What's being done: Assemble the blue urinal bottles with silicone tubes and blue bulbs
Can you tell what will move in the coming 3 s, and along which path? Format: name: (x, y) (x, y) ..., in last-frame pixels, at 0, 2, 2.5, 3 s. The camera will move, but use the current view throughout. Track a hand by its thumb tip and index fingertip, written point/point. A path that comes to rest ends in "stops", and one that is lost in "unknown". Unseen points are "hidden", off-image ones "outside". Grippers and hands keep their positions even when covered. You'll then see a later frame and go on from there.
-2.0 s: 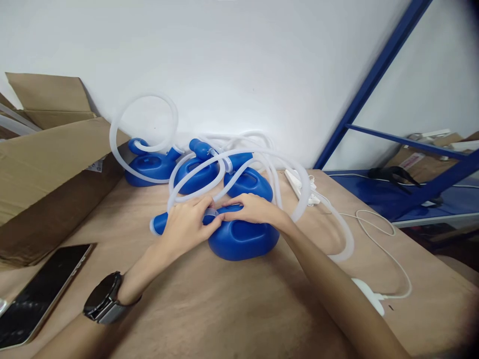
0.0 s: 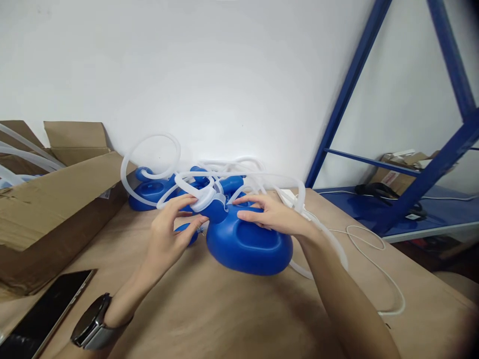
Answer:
blue urinal bottle with tube: (248, 239) (253, 283) (246, 255) (244, 252)
blue bulb: (186, 233) (138, 171) (167, 196) (199, 223)
left hand: (203, 214)/(197, 199) (136, 185)/(113, 157) unknown
right hand: (235, 213)/(231, 205) (260, 294)/(224, 245) (242, 217)/(231, 200) (224, 231)/(239, 219)

